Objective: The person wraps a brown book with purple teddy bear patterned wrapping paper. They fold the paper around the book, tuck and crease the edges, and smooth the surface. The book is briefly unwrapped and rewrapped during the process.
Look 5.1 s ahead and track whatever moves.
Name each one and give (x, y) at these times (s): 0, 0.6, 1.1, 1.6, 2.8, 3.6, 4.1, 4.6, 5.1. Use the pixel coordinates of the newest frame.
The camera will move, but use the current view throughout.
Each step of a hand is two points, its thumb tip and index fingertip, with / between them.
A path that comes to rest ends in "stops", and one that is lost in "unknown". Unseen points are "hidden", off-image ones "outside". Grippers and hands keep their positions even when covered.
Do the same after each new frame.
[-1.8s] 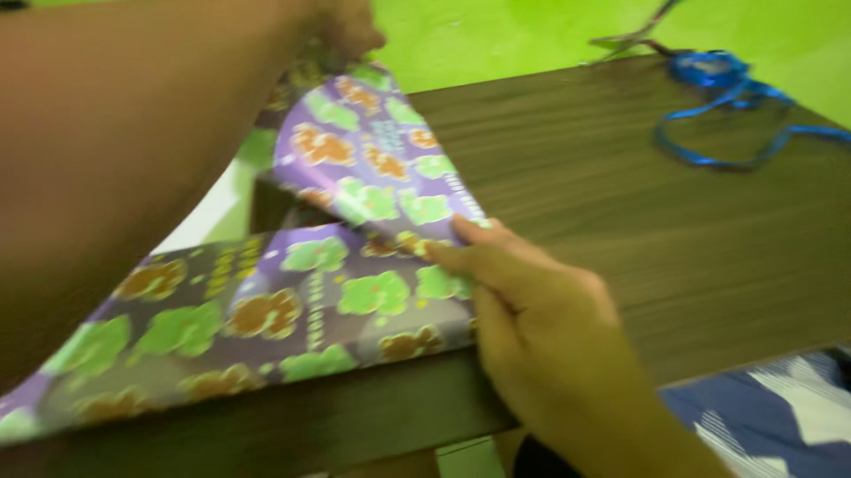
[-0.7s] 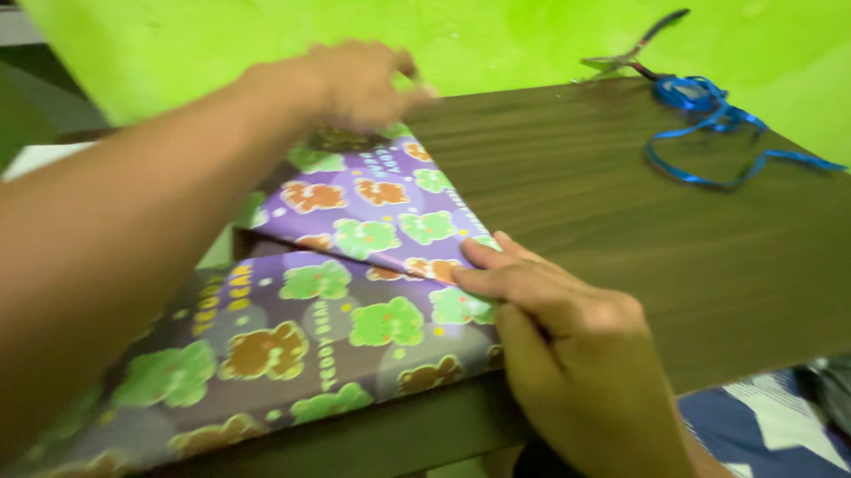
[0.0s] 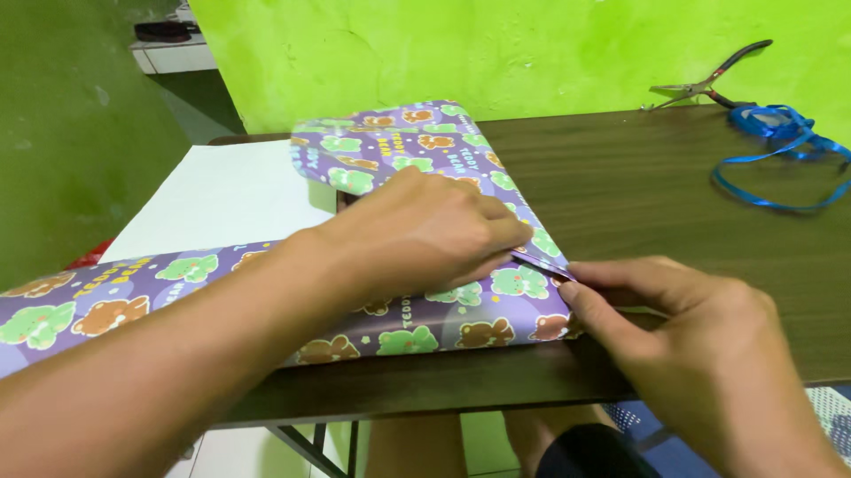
purple teddy bear wrapping paper: (326, 212) (334, 217) (369, 277) (381, 284) (368, 264) (361, 258) (311, 259) (307, 247) (307, 250)
left hand: (496, 255)/(502, 244) (516, 270)/(528, 239) (504, 252)/(526, 239) (530, 225)/(535, 222) (386, 214)/(442, 204) (360, 197)/(389, 175) (467, 247)/(452, 189) (437, 244)/(427, 217) (429, 237)/(423, 208)
right hand: (580, 296)/(581, 271) (574, 311)/(568, 291) (572, 312)/(567, 292) (570, 289)/(581, 297) (552, 328)/(542, 289) (499, 280)/(463, 244) (472, 229)/(462, 205) (481, 186)/(484, 196) (439, 181)/(433, 206)

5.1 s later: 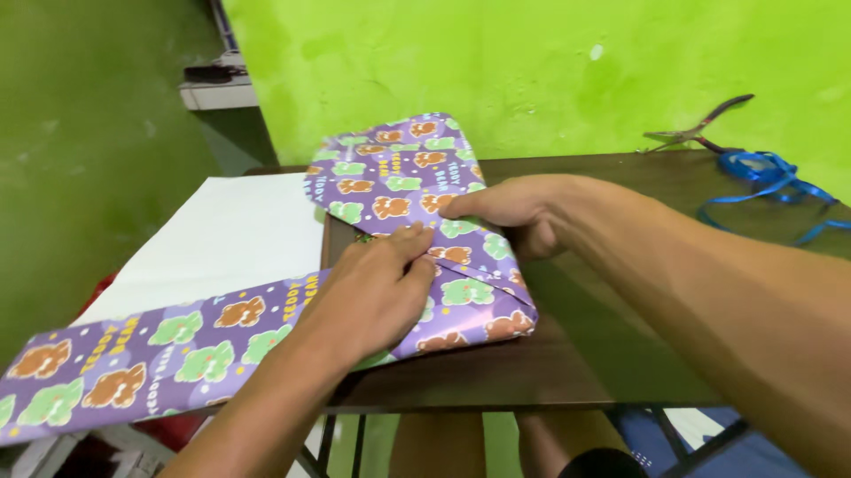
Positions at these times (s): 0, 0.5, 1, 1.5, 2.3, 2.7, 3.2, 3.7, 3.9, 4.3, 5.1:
purple teddy bear wrapping paper: (319, 272) (427, 261) (439, 265) (445, 269) (437, 268) (430, 269) (434, 258) (454, 256) (454, 251) (460, 257) (472, 251)
brown book: (348, 239) (473, 222) (484, 216) (487, 228) (484, 228) (470, 234) (446, 214) stops
left hand: (425, 261)/(422, 236) (582, 263)/(563, 253) (602, 270)/(580, 271) (425, 273)/(411, 274) (402, 238)/(390, 236) (426, 367)/(402, 340) (476, 323)/(400, 294) (465, 327)/(444, 292) (443, 298)/(424, 291) (423, 303)/(370, 235) (458, 310)/(458, 256)
right hand: (437, 212)/(432, 235) (583, 215)/(594, 242) (592, 232)/(607, 192) (537, 261)/(532, 217) (490, 297)/(542, 216) (496, 278)/(537, 216) (507, 251)/(532, 213) (506, 231)/(520, 219) (511, 225)/(528, 237) (520, 226)/(532, 254) (509, 215)/(518, 244)

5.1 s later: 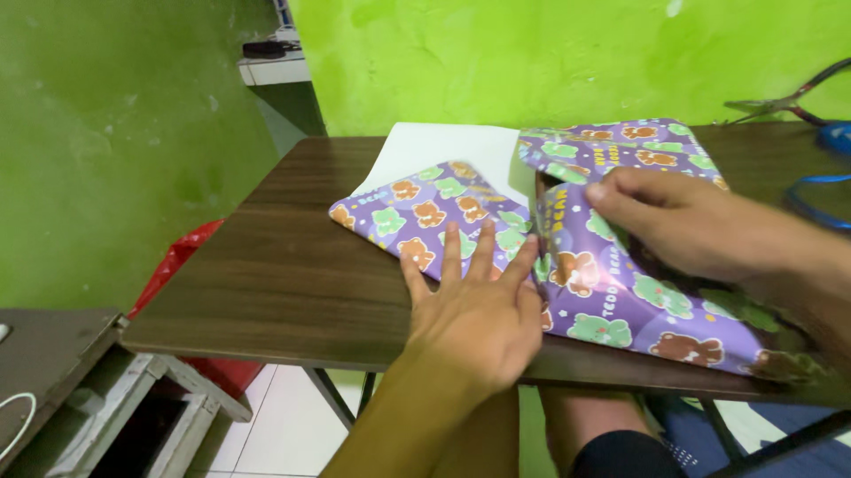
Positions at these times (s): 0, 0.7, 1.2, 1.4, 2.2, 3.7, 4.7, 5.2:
purple teddy bear wrapping paper: (545, 232) (547, 223) (543, 227) (550, 229) (576, 245) (594, 227) (611, 215) (621, 201)
left hand: (529, 292)/(528, 237) (511, 312)/(501, 257) (521, 293)/(523, 236) (520, 282)/(509, 211) (516, 240)/(537, 246) (622, 283)/(525, 209) (625, 287)/(564, 216) (619, 298)/(595, 228)
right hand: (589, 196)/(595, 228) (585, 171)/(576, 205) (574, 178)/(567, 211) (554, 193)/(551, 208) (552, 207)/(560, 210) (589, 184)/(570, 200) (632, 170)/(613, 194) (632, 184)/(626, 210)

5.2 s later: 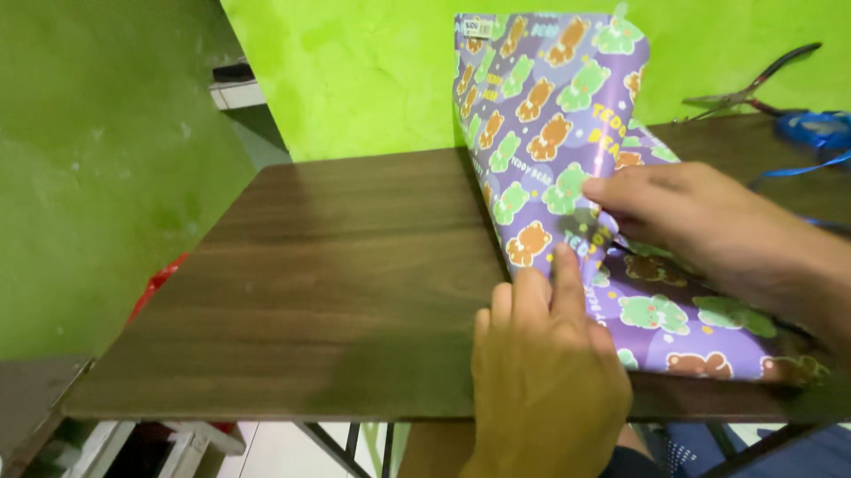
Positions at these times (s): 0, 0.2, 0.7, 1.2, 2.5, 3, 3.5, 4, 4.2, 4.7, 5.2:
purple teddy bear wrapping paper: (585, 212) (596, 209) (605, 209) (608, 209) (671, 207) (678, 257) (700, 271) (682, 235) (680, 230) (664, 220) (665, 236)
left hand: (592, 321)/(560, 246) (595, 324)/(575, 257) (592, 299)/(578, 245) (610, 283)/(602, 218) (653, 239)/(664, 191) (760, 248)/(679, 239) (583, 291)/(696, 261) (587, 189)/(606, 138) (616, 170)/(630, 131) (614, 158)/(638, 132) (580, 244)/(582, 242)
right hand: (596, 192)/(594, 218) (592, 201)/(610, 222) (644, 178)/(649, 185) (683, 275)/(680, 221) (608, 315)/(651, 349) (644, 353)/(710, 297) (635, 371)/(702, 296) (639, 361)/(703, 300) (638, 357)/(694, 299) (666, 381)/(677, 304) (674, 357)/(669, 279)

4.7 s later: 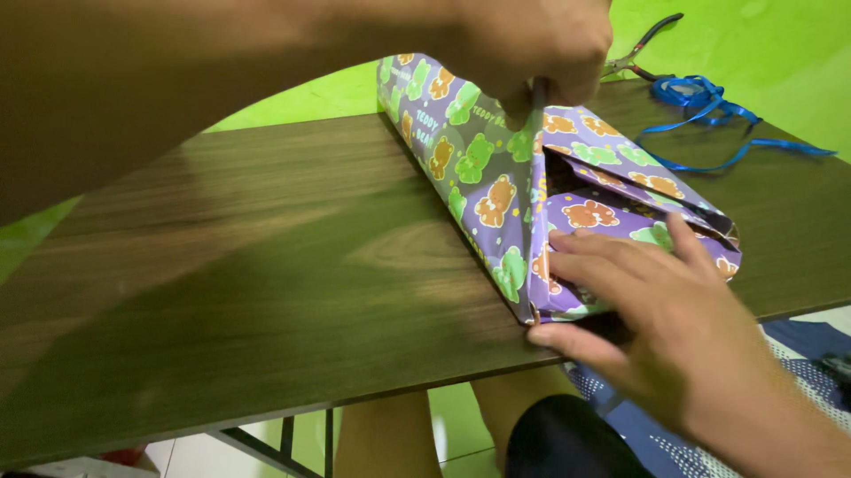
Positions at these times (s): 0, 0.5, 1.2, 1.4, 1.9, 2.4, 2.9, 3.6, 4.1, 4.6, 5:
purple teddy bear wrapping paper: (545, 186) (542, 199) (452, 199) (449, 205) (468, 201) (478, 183) (425, 211) (368, 224) (368, 234) (390, 232) (407, 254)
left hand: (505, 128)/(524, 101) (467, 211)/(470, 209) (345, 310)/(348, 274) (345, 294)/(343, 265) (411, 169)/(370, 151) (327, 180)/(257, 138) (153, 256)/(125, 193) (24, 306)/(60, 273) (5, 260)/(30, 271) (140, 236)/(100, 165) (414, 254)/(373, 207)
right hand: (546, 336)/(555, 264) (553, 312)/(548, 241) (503, 310)/(517, 235) (507, 311)/(521, 233) (525, 326)/(519, 244) (617, 79)/(632, 72) (516, 193)/(575, 108) (433, 367)/(421, 213) (443, 354)/(435, 211) (552, 321)/(609, 161) (554, 268)/(594, 175)

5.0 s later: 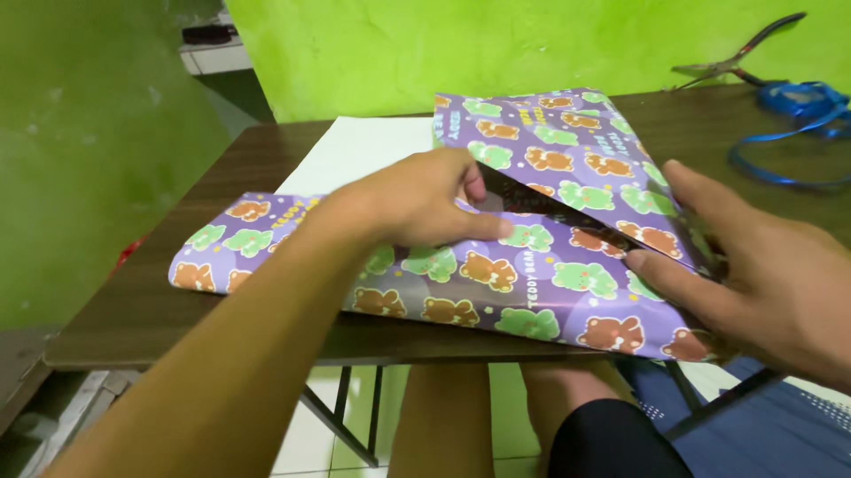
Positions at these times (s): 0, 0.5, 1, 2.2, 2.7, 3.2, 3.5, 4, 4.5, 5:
purple teddy bear wrapping paper: (499, 239) (529, 240) (518, 233) (566, 224) (530, 237) (549, 288) (535, 281) stops
brown book: (532, 199) (532, 199) (532, 199) (584, 187) (597, 178) (632, 152) stops
left hand: (509, 237)/(471, 193) (494, 207)/(454, 211) (482, 197)/(451, 211) (590, 157)/(550, 151) (689, 242)/(642, 229) (770, 383)/(773, 387) (708, 312)/(672, 311) (680, 288)/(681, 279) (665, 292)/(662, 246) (642, 301)/(645, 269)
right hand: (644, 269)/(697, 181) (727, 216)/(725, 233) (688, 300)/(723, 218) (683, 327)/outside (750, 280)/(830, 158) (815, 241)/(768, 234) (736, 263)/(731, 269) (725, 263)/(699, 205) (702, 277)/(665, 221) (693, 278)/(660, 217)

